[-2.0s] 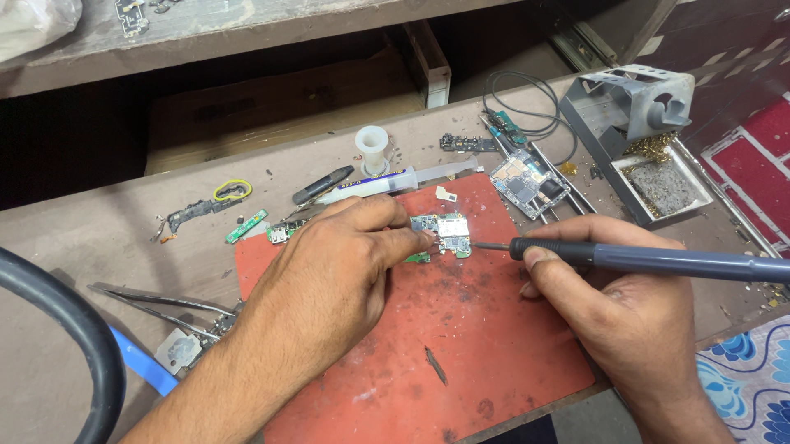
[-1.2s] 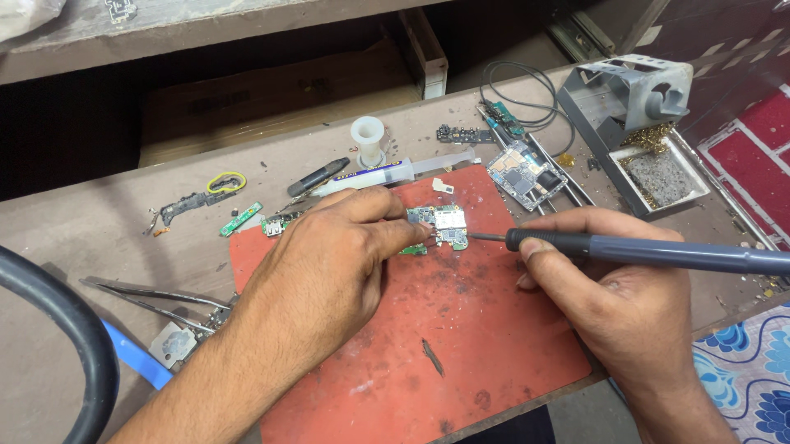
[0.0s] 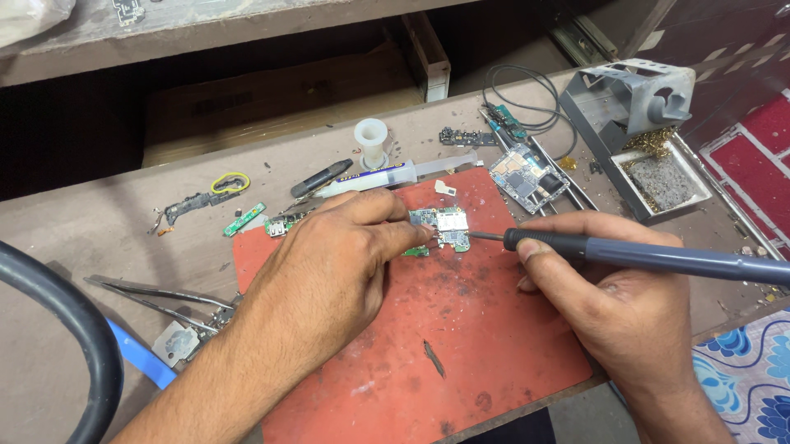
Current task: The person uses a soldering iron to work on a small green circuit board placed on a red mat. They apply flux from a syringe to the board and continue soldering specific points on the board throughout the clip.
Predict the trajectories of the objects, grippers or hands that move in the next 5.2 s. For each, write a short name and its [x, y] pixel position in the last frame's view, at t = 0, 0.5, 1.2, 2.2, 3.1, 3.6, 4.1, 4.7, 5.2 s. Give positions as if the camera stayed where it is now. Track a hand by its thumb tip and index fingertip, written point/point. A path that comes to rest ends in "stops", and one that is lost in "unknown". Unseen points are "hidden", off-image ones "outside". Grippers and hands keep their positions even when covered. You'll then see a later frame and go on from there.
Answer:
right hand: [529, 243]/[522, 231] [530, 245]/[521, 230] [529, 245]/[522, 230] [526, 245]/[521, 230] [521, 249]/[516, 233] [516, 252]/[511, 232] [521, 248]/[514, 233] [517, 250]/[512, 233] [516, 251]/[510, 232]

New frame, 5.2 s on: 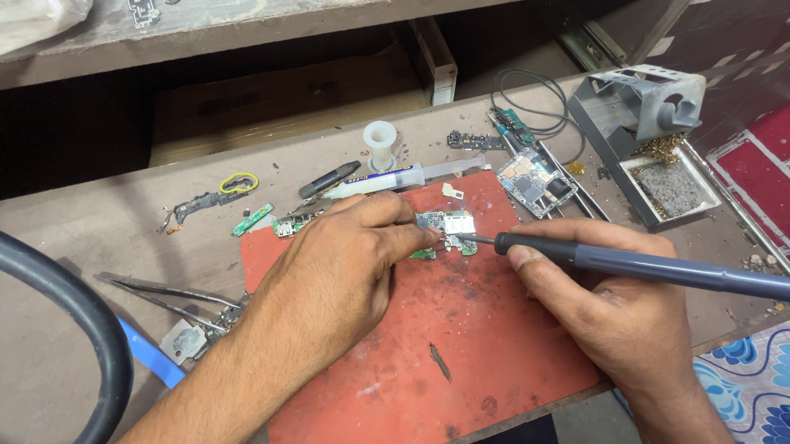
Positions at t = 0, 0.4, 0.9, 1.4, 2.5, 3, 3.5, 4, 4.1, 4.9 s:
blue-grey soldering iron: [621, 263] [618, 265] [615, 269] [614, 272] [633, 252] [612, 235] [607, 245] stops
right hand: [521, 255]/[516, 235] [515, 257]/[511, 237] [516, 263]/[511, 234] [517, 269]/[510, 237] [530, 248]/[523, 216] [508, 240]/[505, 239] stops

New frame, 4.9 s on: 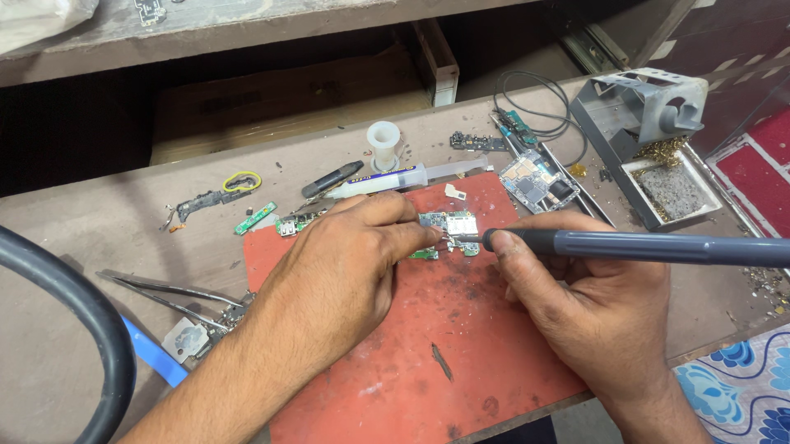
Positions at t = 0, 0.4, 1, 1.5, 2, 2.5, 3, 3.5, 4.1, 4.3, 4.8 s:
blue-grey soldering iron: [607, 245] [607, 247] [608, 246] [606, 246] [606, 250] [607, 254] [610, 257] [610, 262] [622, 262] stops
right hand: [505, 242]/[503, 242] [506, 244]/[503, 241] [505, 241]/[502, 244] [502, 241]/[503, 247] [503, 245]/[501, 246] [505, 246]/[502, 246] [507, 249]/[507, 240] [506, 252]/[504, 240] [520, 255]/[515, 234] stops

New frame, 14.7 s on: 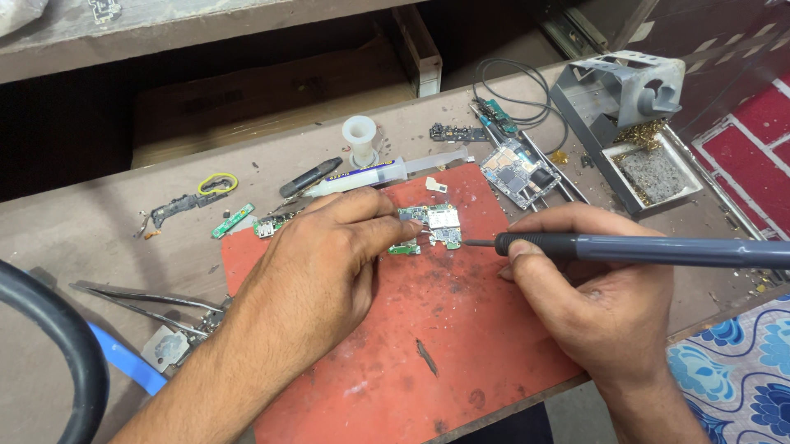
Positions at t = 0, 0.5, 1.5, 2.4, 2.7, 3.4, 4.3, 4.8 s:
blue-grey soldering iron: [623, 248] [621, 249] [624, 244] [626, 246] [624, 247] [623, 248] [609, 255] [608, 259]
right hand: [522, 244]/[515, 232] [520, 247]/[513, 233] [522, 239]/[515, 229] [523, 242]/[518, 230] [521, 245]/[516, 232] [521, 245]/[515, 234] [505, 250]/[502, 234] [504, 251]/[503, 236]

